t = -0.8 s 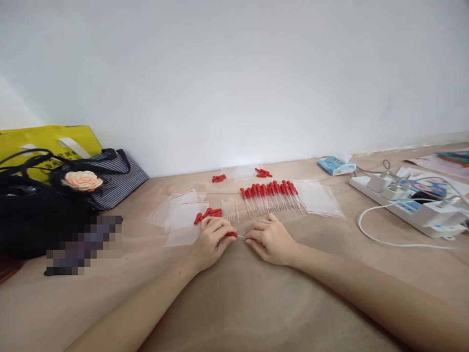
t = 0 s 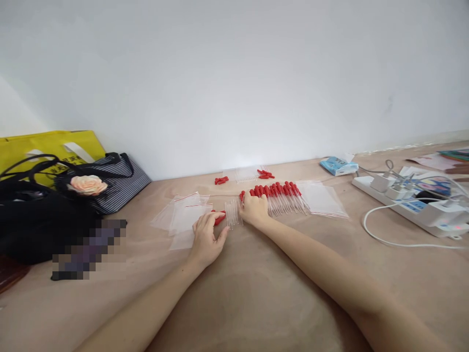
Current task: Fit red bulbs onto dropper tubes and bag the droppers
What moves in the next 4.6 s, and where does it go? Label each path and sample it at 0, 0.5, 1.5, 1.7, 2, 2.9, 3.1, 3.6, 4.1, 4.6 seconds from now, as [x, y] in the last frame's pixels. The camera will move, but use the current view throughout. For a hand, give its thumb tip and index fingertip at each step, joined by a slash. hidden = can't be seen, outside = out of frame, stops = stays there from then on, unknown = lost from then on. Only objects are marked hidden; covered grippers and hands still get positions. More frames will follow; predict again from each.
red rubber bulb: hidden hidden [207, 223] [204, 220] [238, 240] [238, 234] [239, 234] [236, 242] stops
clear dropper tube: hidden hidden [237, 207] [243, 199] [256, 216] [253, 235] [252, 234] [251, 241] stops
left hand: [226, 227]/[225, 216] [226, 227]/[226, 218] [214, 222]/[210, 223] [214, 217]/[212, 218] [238, 240]/[240, 240] [239, 237]/[244, 234] [239, 237]/[244, 236] [242, 241]/[243, 246] [245, 248]/[245, 249] [246, 245]/[247, 246]
right hand: [244, 205]/[246, 201] [243, 203]/[246, 202] [238, 210]/[242, 211] [245, 205]/[247, 207] [267, 222]/[259, 221] [263, 238]/[258, 239] [262, 239]/[259, 241] [260, 244]/[258, 247] [259, 243]/[258, 246] [257, 243]/[254, 242]

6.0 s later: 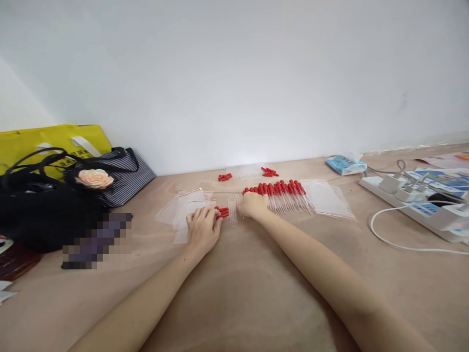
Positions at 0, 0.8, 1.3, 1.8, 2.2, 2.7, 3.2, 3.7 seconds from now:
red rubber bulb: [215, 217] [232, 221] [235, 224] [234, 225] [235, 235] [236, 238] [237, 238] [237, 233]
clear dropper tube: [239, 209] [260, 217] [250, 223] [248, 227] [251, 233] stops
left hand: [220, 218]/[220, 217] [232, 223]/[234, 221] [236, 226]/[239, 222] [239, 226]/[240, 227] [241, 234]/[241, 238] [244, 239]/[243, 242] [245, 240]/[245, 242] [239, 235]/[242, 230]
right hand: [240, 206]/[245, 205] [268, 221]/[260, 219] [262, 228]/[254, 227] [258, 236]/[252, 235] [261, 234]/[252, 234] [256, 236]/[254, 240] stops

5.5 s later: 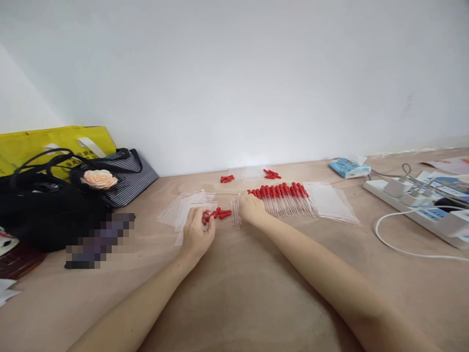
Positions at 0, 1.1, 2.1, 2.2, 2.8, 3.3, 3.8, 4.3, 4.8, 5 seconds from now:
red rubber bulb: [206, 217] [239, 231] [241, 244] [241, 245] [246, 227] [262, 189] hidden hidden hidden hidden
clear dropper tube: [240, 209] [254, 231] [255, 242] [254, 242] [260, 230] [266, 202] hidden hidden hidden hidden
red rubber bulb: hidden [208, 218] [208, 218] [208, 218] [208, 218] [208, 217] [207, 216] [207, 215] [213, 217] [241, 241]
clear dropper tube: hidden hidden hidden hidden hidden hidden hidden [236, 212] [238, 211] [247, 199]
left hand: [211, 218]/[212, 213] [243, 234]/[245, 233] [249, 246]/[253, 244] [249, 246]/[252, 244] [239, 234]/[241, 225] [218, 222]/[217, 215] [219, 222]/[217, 215] [209, 217]/[211, 208] [221, 218]/[219, 210] [242, 241]/[242, 241]
right hand: [245, 206]/[244, 200] [264, 234]/[259, 234] [262, 242]/[258, 247] [261, 242]/[258, 247] [266, 232]/[263, 232] [264, 198]/[264, 195] [254, 203]/[254, 204] [238, 209]/[241, 208] [235, 205]/[240, 206] [252, 203]/[252, 204]

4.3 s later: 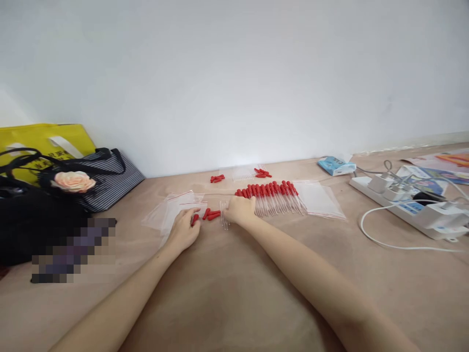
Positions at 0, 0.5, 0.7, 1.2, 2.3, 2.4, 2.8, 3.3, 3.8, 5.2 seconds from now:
red rubber bulb: [195, 218] [200, 220] [229, 243] [229, 239] [233, 248] [233, 248] [234, 250] [232, 234] [267, 182] hidden
clear dropper tube: [226, 213] [227, 212] [237, 199] [249, 227] [249, 244] [249, 244] [247, 247] [248, 236] [273, 196] hidden
left hand: [198, 219]/[200, 210] [209, 220]/[207, 212] [231, 244]/[231, 243] [232, 239]/[236, 240] [241, 248]/[241, 250] [241, 249]/[242, 250] [242, 251]/[242, 252] [230, 237]/[233, 225] [226, 233]/[228, 230] [208, 218]/[208, 217]
right hand: [228, 210]/[231, 209] [225, 206]/[230, 207] [242, 204]/[242, 204] [260, 233]/[252, 231] [258, 243]/[252, 246] [257, 245]/[254, 247] [252, 246]/[250, 251] [256, 238]/[254, 241] [275, 195]/[271, 194] [223, 219]/[225, 213]

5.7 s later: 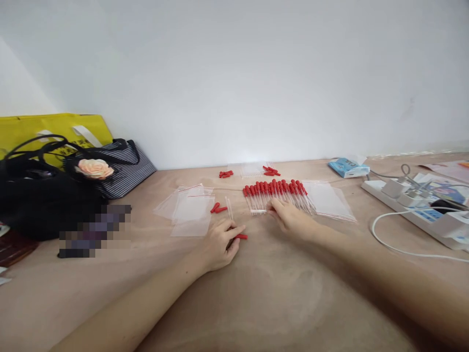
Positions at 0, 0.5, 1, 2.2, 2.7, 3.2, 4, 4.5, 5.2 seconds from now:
red rubber bulb: [241, 237] [241, 227] [243, 226] [245, 236] [241, 220] [243, 192] stops
clear dropper tube: [260, 211] [256, 226] [255, 228] [255, 235] [252, 227] [245, 205] stops
red rubber bulb: hidden hidden hidden hidden hidden hidden [222, 209] [217, 208] [240, 228]
clear dropper tube: hidden hidden hidden hidden hidden hidden [238, 205] [264, 220] [258, 227]
left hand: [240, 239]/[249, 231] [241, 230]/[242, 230] [243, 228]/[248, 230] [247, 238]/[248, 238] [235, 222]/[237, 215] [216, 211]/[219, 205] [225, 212]/[231, 207] [221, 210]/[226, 208] [242, 230]/[242, 230]
right hand: [271, 213]/[268, 216] [268, 230]/[261, 230] [266, 235]/[259, 233] [260, 236]/[257, 238] [256, 230]/[257, 234] [242, 201]/[242, 198] [240, 208]/[247, 208] [272, 227]/[277, 231] [271, 230]/[260, 226]

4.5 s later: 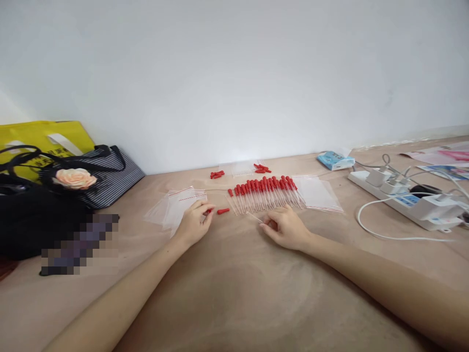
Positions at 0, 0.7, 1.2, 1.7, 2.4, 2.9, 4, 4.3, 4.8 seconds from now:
red rubber bulb: [208, 211] [232, 230] [233, 228] [235, 235] [236, 233] [241, 194] hidden hidden hidden
clear dropper tube: [256, 219] [249, 226] [246, 227] [247, 234] [247, 233] [251, 203] hidden hidden hidden
red rubber bulb: [223, 211] [223, 211] [223, 211] [223, 211] [223, 211] [226, 218] [218, 222] [219, 220] [231, 230]
clear dropper tube: hidden [228, 206] [228, 206] [228, 206] [228, 206] [228, 206] [227, 208] [245, 199] [249, 226]
left hand: [212, 213]/[217, 210] [234, 232]/[234, 231] [235, 231]/[240, 229] [238, 236]/[240, 238] [240, 235]/[243, 236] [226, 220]/[226, 215] [224, 222]/[224, 223] [223, 221]/[226, 220] [235, 231]/[239, 229]
right hand: [263, 226]/[268, 229] [262, 229]/[252, 226] [257, 232]/[248, 229] [257, 236]/[247, 234] [251, 236]/[245, 236] [251, 209]/[245, 200] [228, 205]/[230, 204] [253, 205]/[252, 205] [260, 231]/[250, 229]

